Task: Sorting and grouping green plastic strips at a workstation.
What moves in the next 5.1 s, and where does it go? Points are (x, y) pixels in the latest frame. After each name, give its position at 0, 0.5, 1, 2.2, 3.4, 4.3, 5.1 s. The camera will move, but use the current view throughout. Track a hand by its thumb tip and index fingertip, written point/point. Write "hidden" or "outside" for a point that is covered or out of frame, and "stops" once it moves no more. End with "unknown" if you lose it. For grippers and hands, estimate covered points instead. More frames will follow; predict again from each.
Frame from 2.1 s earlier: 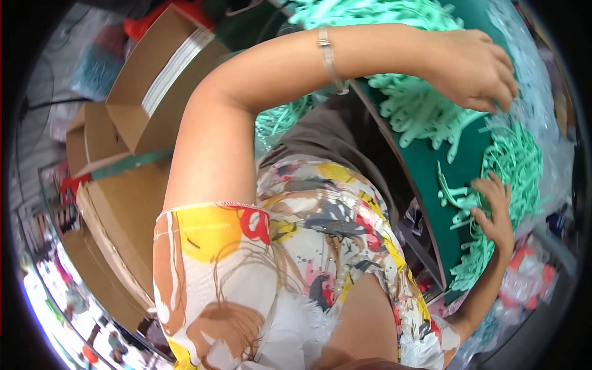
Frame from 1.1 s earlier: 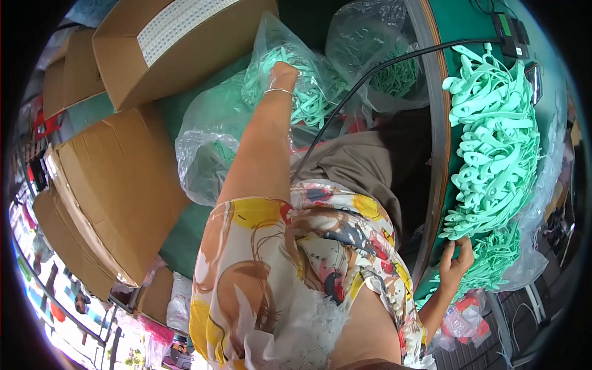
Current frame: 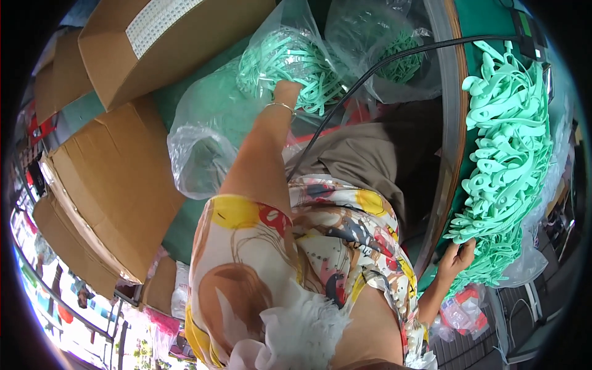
bunch of green plastic strips: hidden hidden hidden hidden (310, 95) (478, 223) (523, 78)
left hand: (302, 81)/(295, 86) (278, 77)/(279, 79) (294, 88)/(287, 90) (332, 106)/(334, 104) (298, 106)/(297, 107) (524, 202)/(510, 193) (512, 104)/(511, 92)
right hand: (459, 238)/(458, 235) (460, 239)/(459, 233) (460, 237)/(460, 232) (456, 246)/(466, 234) (460, 236)/(462, 229) (464, 241)/(475, 240) (488, 191)/(504, 179)

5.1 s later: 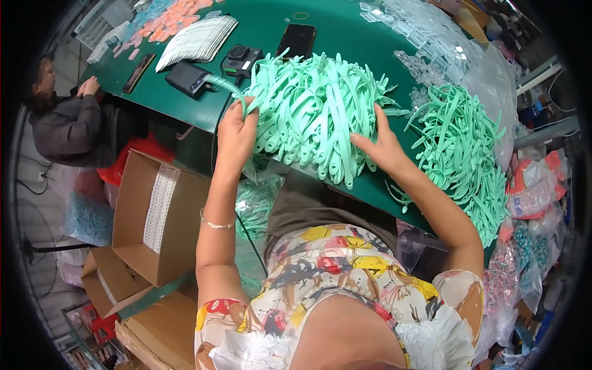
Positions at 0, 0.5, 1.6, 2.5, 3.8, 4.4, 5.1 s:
large stack of green plastic strips: (314, 113) (296, 93) stops
bunch of green plastic strips: (239, 95) (254, 76) (377, 159) (392, 163) (417, 156) (405, 170) (394, 162)
left hand: (254, 109)/(256, 102) (251, 82)/(253, 70) (400, 135)/(407, 147) (409, 149)/(410, 162) (417, 163)/(413, 162) (407, 166)/(412, 153) (399, 136)/(410, 141)
right hand: (353, 135)/(372, 106) (290, 100)/(329, 77) (411, 145)/(400, 134) (420, 145)/(415, 138) (434, 110)/(415, 108) (429, 143)/(416, 139) (410, 140)/(402, 127)

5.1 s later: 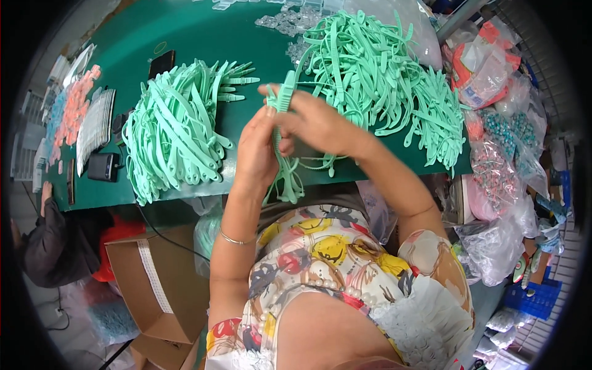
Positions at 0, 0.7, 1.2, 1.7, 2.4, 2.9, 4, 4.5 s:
bunch of green plastic strips: (282, 139) (285, 94) (215, 102) (240, 117) (247, 127) hidden (293, 63) (268, 76)
few green plastic strips: hidden hidden hidden hidden (315, 92) (293, 71) hidden hidden
left hand: (269, 111)/(288, 107) (305, 64)/(301, 56) (204, 69)/(227, 79) (242, 85)/(256, 95) (246, 96)/(260, 105) unknown
right hand: (285, 107)/(273, 98) (312, 65)/(301, 53) (333, 62)/(329, 60) (329, 69)/(322, 71) (326, 85)/(319, 80) (305, 72)/(294, 64) (289, 47)/(281, 40) (317, 166)/(317, 151)

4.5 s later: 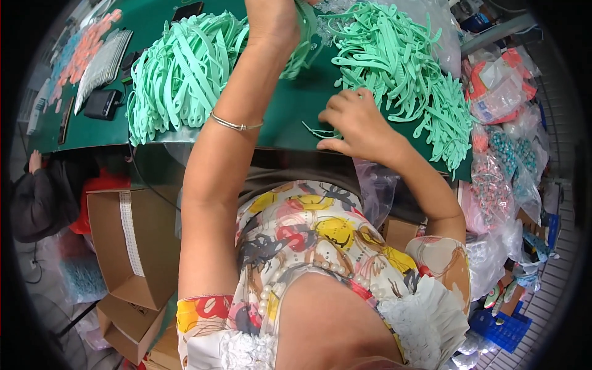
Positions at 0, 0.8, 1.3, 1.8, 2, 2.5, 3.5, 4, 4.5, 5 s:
bunch of green plastic strips: (303, 32) (315, 67) (278, 47) (258, 72) (266, 93) (285, 93) (294, 101) (320, 103) (341, 104) (328, 124)
green plastic strip: hidden hidden (336, 95) (312, 81) (324, 61) hidden hidden hidden hidden hidden
green plastic strip: hidden hidden hidden hidden hidden (368, 115) (365, 119) (386, 77) (370, 61) hidden
left hand: outside (336, 26)/(340, 38) (273, 1)/(293, 9) (263, 28)/(269, 36) (290, 53)/(283, 48) (295, 49)/(298, 63) (307, 74)/(310, 78) (357, 91)/(348, 80) (369, 78)/(367, 72) (348, 126)/(356, 118)
right hand: (328, 134)/(331, 119) (346, 42)/(342, 20) (373, 109)/(362, 103) (317, 85)/(318, 72) (327, 69)/(328, 62) (376, 90)/(371, 78) (374, 115)/(368, 109) (384, 88)/(381, 76) (378, 67)/(368, 53) (383, 65)/(376, 51)

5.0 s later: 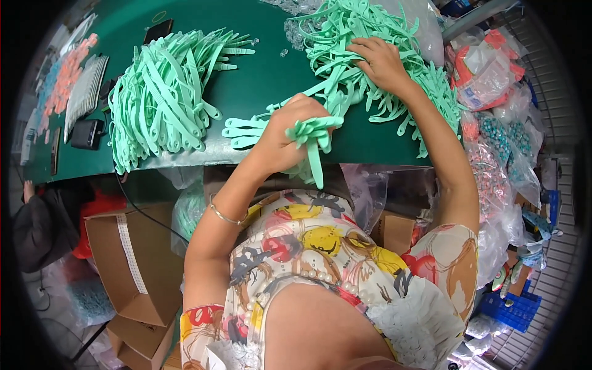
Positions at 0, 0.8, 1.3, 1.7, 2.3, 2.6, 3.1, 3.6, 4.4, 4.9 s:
bunch of green plastic strips: (301, 134) (223, 128) (226, 129) (226, 131) (229, 131) (235, 132) (246, 125) (286, 106) (237, 76) (209, 118)
pair of green plastic strips: hidden (320, 91) (318, 93) (320, 92) (320, 92) (287, 96) (282, 94) (317, 58) hidden hidden
left hand: (322, 133)/(329, 124) (225, 111)/(233, 105) (227, 115)/(234, 109) (227, 113)/(236, 109) (235, 112)/(239, 107) (239, 114)/(245, 109) (250, 99)/(254, 97) (310, 82)/(302, 65) (227, 44)/(237, 37) (185, 109)/(203, 100)
right hand: (360, 61)/(351, 47) (339, 82)/(331, 81) (341, 100)/(336, 97) (345, 103)/(340, 101) (340, 105)/(331, 99) (306, 102)/(284, 90) (294, 92)/(286, 85) (305, 68)/(302, 60) (353, 70)/(341, 53) (293, 111)/(283, 99)

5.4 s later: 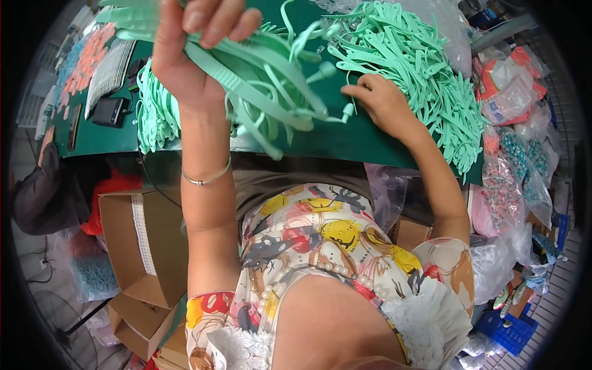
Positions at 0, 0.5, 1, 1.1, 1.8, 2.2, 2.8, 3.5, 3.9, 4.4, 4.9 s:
bunch of green plastic strips: (236, 55) (328, 90) (297, 69) (294, 70) (305, 70) (310, 73) (344, 97) (316, 93) (321, 107) (285, 88) (326, 81)
few green plastic strips: hidden hidden hidden (341, 11) (367, 8) outside (390, 37) (359, 60) hidden hidden hidden
green plastic strip: hidden hidden hidden hidden hidden hidden hidden hidden hidden (323, 17) (326, 44)
left hand: (157, 11)/outside (357, 64)/(353, 54) (309, 41)/(313, 41) (301, 38)/(306, 39) (314, 34)/(316, 38) (313, 36)/(315, 40) (365, 68)/(362, 60) (338, 72)/(340, 61) (340, 87)/(338, 75) (294, 64)/(295, 64) (333, 41)/(334, 42)
right hand: (361, 99)/(353, 89) (359, 54)/(356, 46) (346, 16)/(344, 11) (351, 12)/(349, 9) (369, 14)/(373, 13) (397, 1)/(402, 2) (390, 43)/(396, 45) (366, 67)/(360, 57) (332, 81)/(330, 68) (330, 23)/(334, 23) (343, 58)/(341, 49)

